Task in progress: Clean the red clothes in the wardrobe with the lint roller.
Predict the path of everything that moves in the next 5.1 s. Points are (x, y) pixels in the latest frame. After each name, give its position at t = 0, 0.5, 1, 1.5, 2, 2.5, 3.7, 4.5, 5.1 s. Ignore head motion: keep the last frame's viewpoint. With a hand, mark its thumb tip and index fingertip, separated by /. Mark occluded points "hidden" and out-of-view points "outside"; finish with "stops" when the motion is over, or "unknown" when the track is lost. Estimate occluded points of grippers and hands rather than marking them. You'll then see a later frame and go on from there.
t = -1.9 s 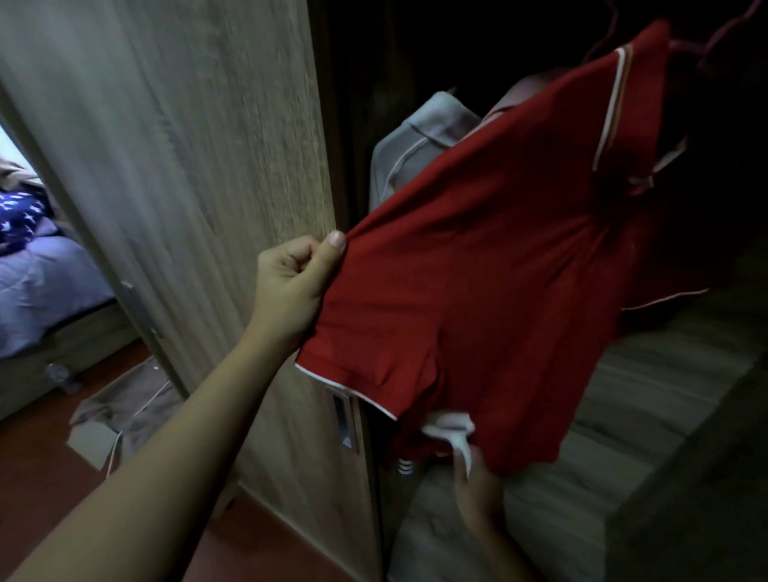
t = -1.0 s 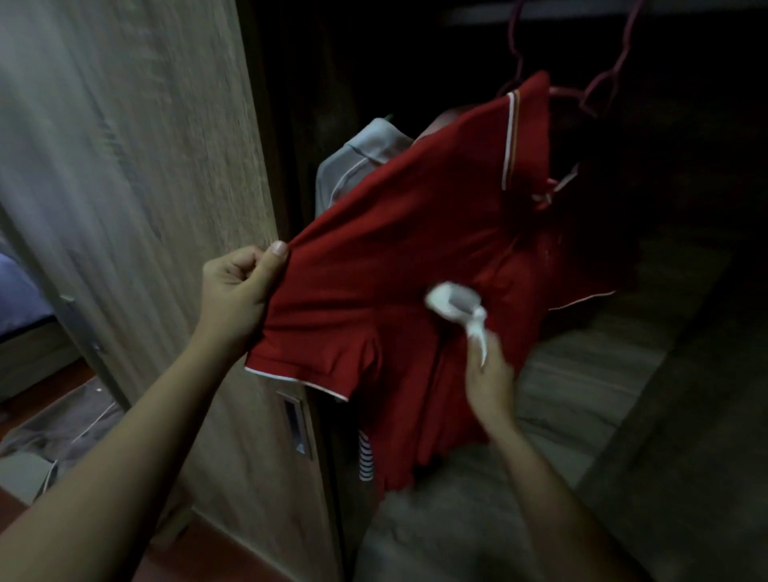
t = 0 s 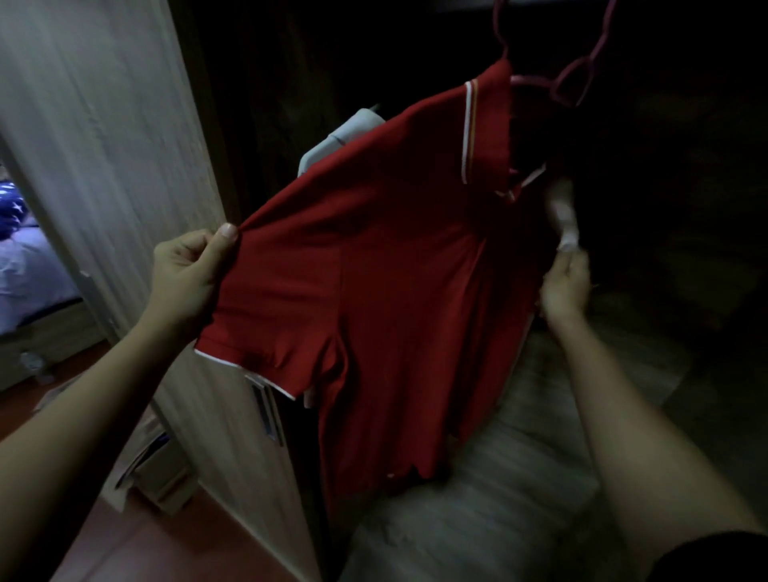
white lint roller: (563, 214) (447, 363) (415, 319) (390, 369) (302, 321) (444, 263) (394, 436) (371, 416) (523, 294)
red polo shirt with white trim: (402, 282) (408, 284) (402, 267) (410, 268) (414, 276) (397, 291) (405, 284) (410, 281) (469, 335)
pink plastic hanger: (566, 82) (572, 83) (569, 84) (573, 83) (578, 83) (569, 87) (571, 86) (575, 85) (604, 91)
left hand: (230, 223)/(225, 264) (229, 224)/(222, 264) (231, 225)/(221, 266) (231, 224)/(226, 269) (234, 226)/(221, 267) (232, 225)/(218, 267) (231, 223)/(219, 266) (233, 227)/(219, 268) (393, 381)/(359, 395)
right hand: (555, 259)/(544, 263) (458, 385)/(455, 387) (422, 360)/(423, 352) (404, 398)/(409, 385) (314, 375)/(329, 347) (461, 305)/(473, 293) (411, 459)/(413, 448) (386, 435)/(395, 422) (535, 337)/(541, 327)

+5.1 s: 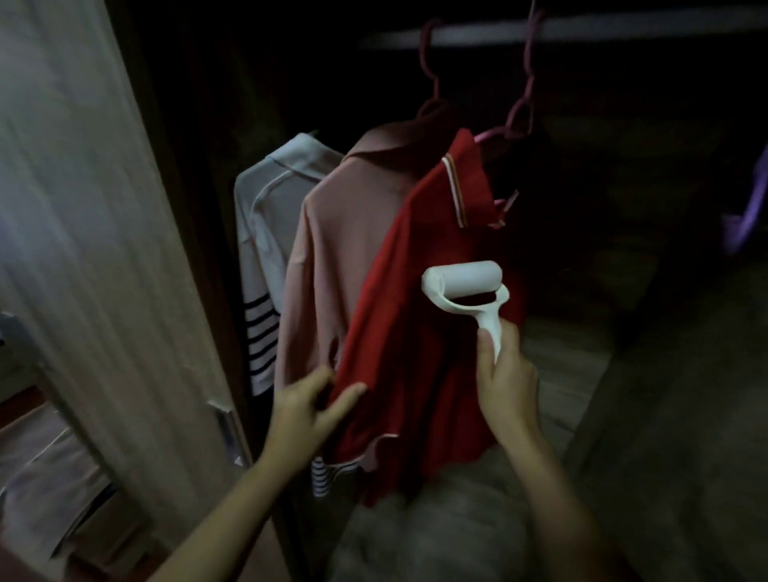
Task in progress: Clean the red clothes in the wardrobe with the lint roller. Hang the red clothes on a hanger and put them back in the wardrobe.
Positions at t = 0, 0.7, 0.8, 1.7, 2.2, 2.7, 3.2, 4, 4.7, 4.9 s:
white lint roller: (468, 294) (553, 540) outside hidden hidden hidden hidden hidden hidden hidden
red polo shirt with white trim: (426, 336) (456, 355) (531, 189) stops
left hand: (361, 386)/(329, 404) (442, 472)/(434, 404) (469, 542)/(466, 464) unknown
right hand: (482, 332)/(487, 323) outside/(604, 552) outside unknown

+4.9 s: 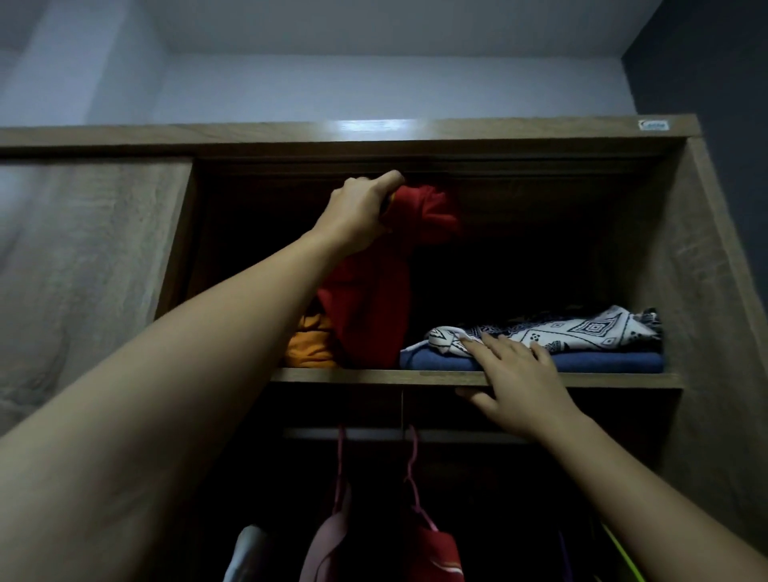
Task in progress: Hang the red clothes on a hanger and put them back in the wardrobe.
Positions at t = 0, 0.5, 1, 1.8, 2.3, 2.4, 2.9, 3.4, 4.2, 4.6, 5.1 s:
red polo shirt with yellow and blue trim: (378, 276) (358, 288) (331, 330) (326, 319) (316, 221) (314, 208) (389, 242) outside outside outside hidden
left hand: (391, 225)/(399, 183) (369, 257)/(354, 205) (354, 309)/(367, 269) (272, 335)/(271, 304) (265, 341)/(251, 295) (268, 341)/(253, 295) (279, 347)/(288, 300) outside/(343, 474) outside outside outside
right hand: (458, 382)/(461, 323) (424, 365)/(496, 265) (339, 376)/(410, 259) (361, 318)/(373, 285) (387, 155)/(378, 128) (389, 132)/(383, 107) (462, 106)/(448, 89) (427, 568)/(461, 473) outside outside outside

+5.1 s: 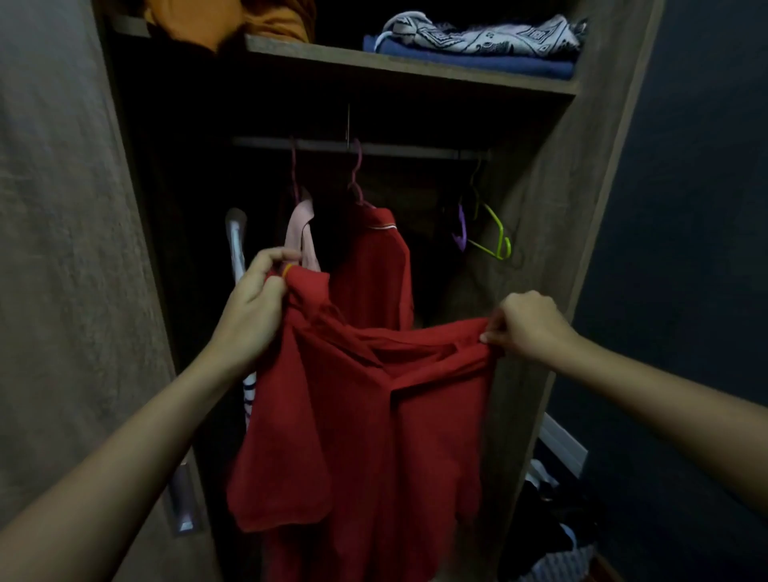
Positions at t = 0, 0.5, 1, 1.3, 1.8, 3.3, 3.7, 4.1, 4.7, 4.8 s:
red polo shirt with yellow and blue trim: (372, 438) (383, 448) (395, 451) (426, 450) (540, 411) (503, 419) (499, 447) (502, 543) outside outside
purple plastic hanger: (461, 228) (461, 228) (461, 228) (461, 228) (461, 228) (408, 327) (418, 351) (399, 320) (397, 388) (413, 370)
left hand: (287, 276)/(309, 265) (303, 335)/(302, 304) (309, 331)/(316, 325) (331, 336)/(353, 336) (466, 238)/(456, 233) (324, 388)/(326, 378) (340, 399)/(331, 396) (398, 489)/(393, 448) (349, 463)/(346, 411) (355, 437)/(335, 379)
right hand: (476, 336)/(484, 335) (502, 321)/(479, 320) (524, 332)/(490, 347) (535, 323)/(497, 340) (535, 306)/(511, 279) (532, 313)/(516, 269) (453, 340)/(438, 293) (430, 315)/(433, 286) (428, 381)/(413, 342) (438, 364)/(427, 323)

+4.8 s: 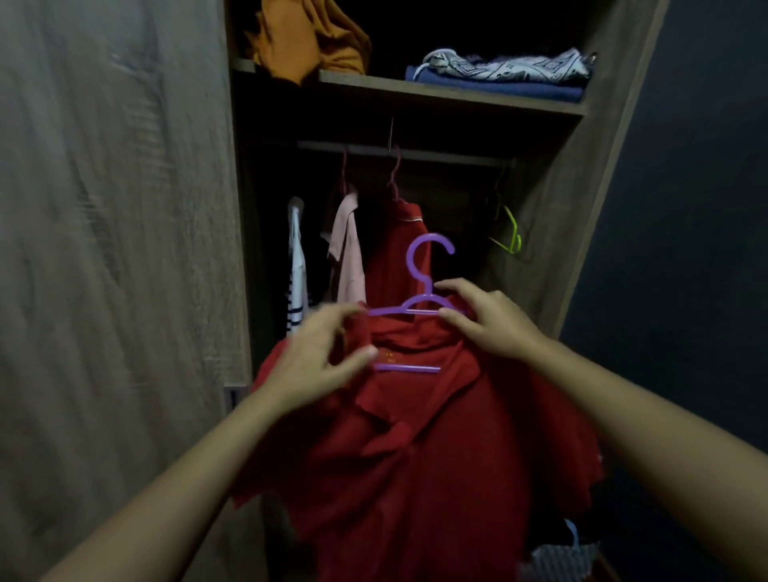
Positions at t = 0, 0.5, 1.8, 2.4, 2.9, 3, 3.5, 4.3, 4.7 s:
red polo shirt with white trim: (394, 258) (394, 258) (394, 258) (394, 258) (394, 258) (394, 258) (394, 258) (415, 288) (400, 280)
red polo shirt with yellow and blue trim: (426, 456) (374, 425) (355, 403) (351, 408) (363, 396) (373, 385) (415, 389) (479, 288) (446, 277)
purple plastic hanger: (420, 318) (399, 296) (348, 265) (378, 273) (385, 260) (396, 249) (456, 254) (475, 194) (451, 168)
left hand: (373, 350)/(363, 314) (313, 285)/(308, 294) (275, 271)/(275, 262) (316, 262)/(320, 230) (269, 242)/(286, 254) (270, 232)/(289, 243) (411, 274)/(394, 285) (408, 212)/(383, 196) (408, 226)/(387, 191)
right hand: (438, 312)/(434, 285) (454, 304)/(450, 314) (496, 267)/(504, 274) (446, 281)/(441, 291) (468, 267)/(459, 287) (477, 257)/(467, 281) (446, 269)/(445, 267) (465, 228)/(458, 207) (441, 193)/(433, 186)

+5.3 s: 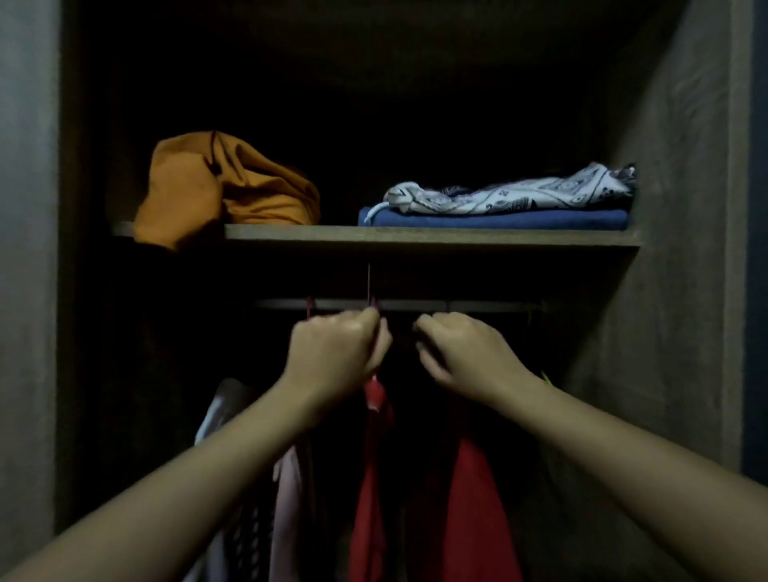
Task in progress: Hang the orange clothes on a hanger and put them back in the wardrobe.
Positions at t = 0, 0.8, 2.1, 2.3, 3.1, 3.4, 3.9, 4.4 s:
red polo shirt with white trim: (372, 486) (362, 399) (362, 399) (362, 399) (362, 399) (362, 399) hidden hidden
pink plastic hanger: (373, 324) (355, 351) stops
purple plastic hanger: (449, 310) hidden hidden (344, 386) hidden hidden hidden hidden
orange shirt: (222, 188) (267, 193) outside outside outside hidden hidden hidden
left hand: (379, 309)/(359, 322) (275, 204)/(272, 165) outside outside outside outside outside outside
right hand: (421, 339)/(426, 326) (395, 253)/(412, 178) (409, 488)/(429, 402) outside/(425, 569) (393, 570)/(372, 514) outside (144, 554)/outside (96, 473)/outside

